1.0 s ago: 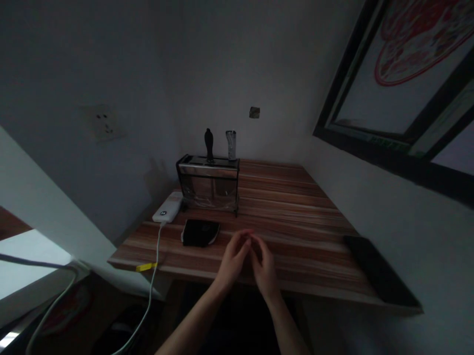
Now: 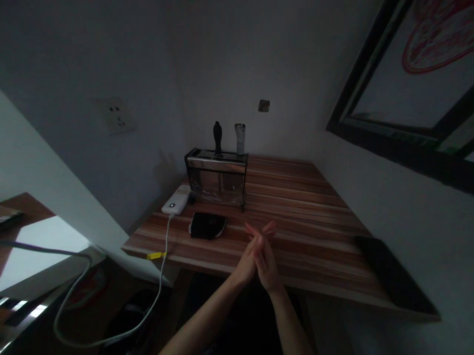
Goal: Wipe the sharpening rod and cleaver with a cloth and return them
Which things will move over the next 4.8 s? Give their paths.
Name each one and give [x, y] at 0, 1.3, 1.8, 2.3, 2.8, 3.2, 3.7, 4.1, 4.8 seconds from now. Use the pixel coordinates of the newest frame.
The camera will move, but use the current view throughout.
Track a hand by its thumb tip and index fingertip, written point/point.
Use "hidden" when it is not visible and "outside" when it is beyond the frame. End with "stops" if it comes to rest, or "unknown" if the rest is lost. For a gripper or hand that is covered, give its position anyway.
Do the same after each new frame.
left hand: [263, 237]/[272, 227] [266, 239]/[276, 242] stops
right hand: [254, 247]/[249, 226] [259, 246]/[249, 233] [258, 244]/[250, 232] [257, 247]/[250, 235] stops

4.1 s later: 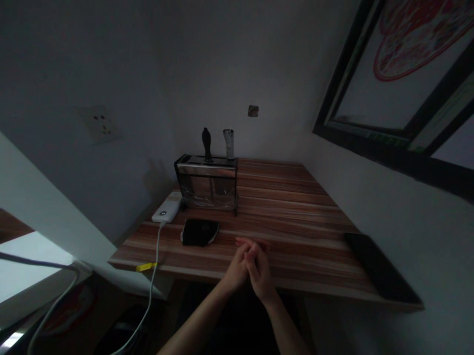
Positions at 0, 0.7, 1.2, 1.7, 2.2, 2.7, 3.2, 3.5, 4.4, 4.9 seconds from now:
left hand: [256, 245]/[266, 246] [257, 245]/[266, 246] [256, 245]/[267, 246] [256, 246]/[267, 246] [256, 246]/[266, 244] [250, 243]/[250, 222] [172, 176]/[168, 167] [179, 175]/[176, 159] [182, 177]/[188, 167] [187, 174]/[193, 163]
right hand: [246, 254]/[239, 241] [246, 253]/[239, 242] [246, 254]/[239, 242] [246, 253]/[238, 242] [246, 253]/[240, 238] [243, 247]/[247, 222] [254, 195]/[255, 182] [237, 182]/[242, 171] [229, 176]/[232, 165] [238, 174]/[240, 164]

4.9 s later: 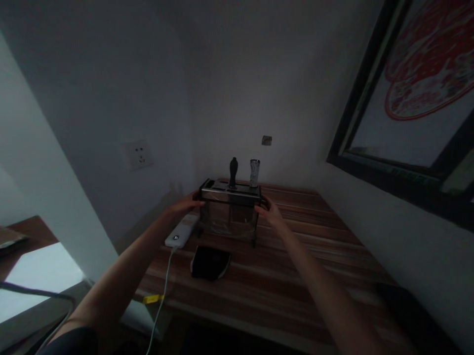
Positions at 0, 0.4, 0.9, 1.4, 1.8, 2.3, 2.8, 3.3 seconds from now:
metal knife rack with black frame: [230, 210] [257, 217] [281, 231] stops
black cloth with white trim: [210, 262] [210, 262] [210, 262] [210, 262] [210, 262] [210, 262] [210, 262] [218, 275]
sharpening rod with black handle: [231, 196] [257, 202] [282, 216] [284, 219] stops
left hand: [206, 204]/[212, 191] [230, 212]/[233, 196] [252, 228]/[253, 204] [255, 229]/[254, 206] [254, 229]/[253, 207] [234, 229]/[236, 219] [216, 262]/[220, 250] [223, 273]/[235, 259]
right hand: [254, 206]/[257, 195] [286, 213]/[285, 200] [314, 231]/[312, 216] [316, 233]/[313, 218] [318, 235]/[313, 220] [334, 241]/[333, 227] [313, 281]/[307, 281] [289, 293]/[284, 293]

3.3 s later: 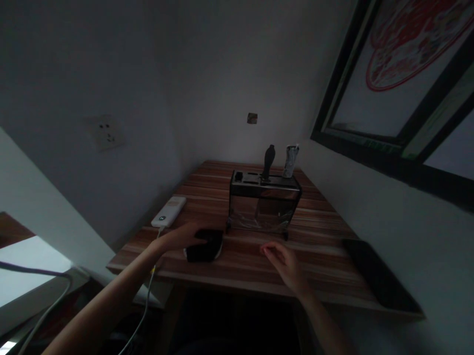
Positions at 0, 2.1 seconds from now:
black cloth with white trim: [205, 246] [261, 255]
left hand: [207, 242]/[218, 229] [260, 251]/[265, 243]
right hand: [264, 250]/[261, 251] [254, 175]/[259, 178]

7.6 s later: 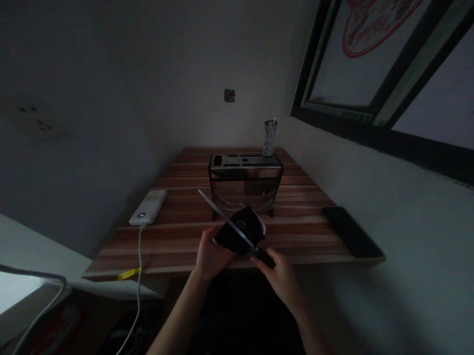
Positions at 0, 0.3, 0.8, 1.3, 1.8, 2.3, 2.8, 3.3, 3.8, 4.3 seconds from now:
black cloth with white trim: [241, 231] [241, 230] [243, 232] [240, 232] [241, 234] [239, 235] [229, 221] [208, 205] [201, 200] [215, 213]
left hand: [218, 226]/[227, 226] [226, 231]/[231, 232] [243, 247]/[240, 226] [246, 240]/[239, 229] [248, 244]/[240, 230] [245, 242]/[239, 231] [236, 227]/[231, 218] [208, 204]/[207, 202] [203, 199]/[204, 197] [218, 213]/[215, 209]
right hand: [252, 257]/[254, 257] [254, 254]/[255, 259] [252, 256]/[250, 251] [248, 254]/[247, 251] [255, 257]/[253, 254] [254, 257]/[253, 251] [258, 256]/[258, 252] [266, 250]/[270, 250] [264, 249]/[268, 251] [262, 249]/[265, 251]

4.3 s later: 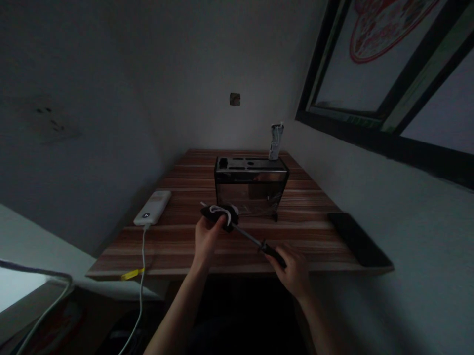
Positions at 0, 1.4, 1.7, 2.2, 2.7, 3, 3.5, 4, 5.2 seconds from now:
black cloth with white trim: [221, 216] [239, 233] [226, 222] [199, 197] [199, 191] [210, 200] [234, 225] [245, 235] [232, 222]
sharpening rod with black handle: [244, 234] [235, 232] [235, 232] [235, 231] [236, 230] [239, 231] [238, 227] [238, 227] [234, 227]
left hand: [224, 216]/[221, 212] [243, 235]/[238, 228] [232, 224]/[227, 216] [203, 197]/[201, 193] [202, 190]/[201, 188] [214, 201]/[212, 198] [241, 227]/[237, 219] [252, 241]/[246, 227] [239, 225]/[234, 216]
right hand: [267, 255]/[270, 257] [255, 256]/[257, 259] [255, 256]/[257, 258] stops

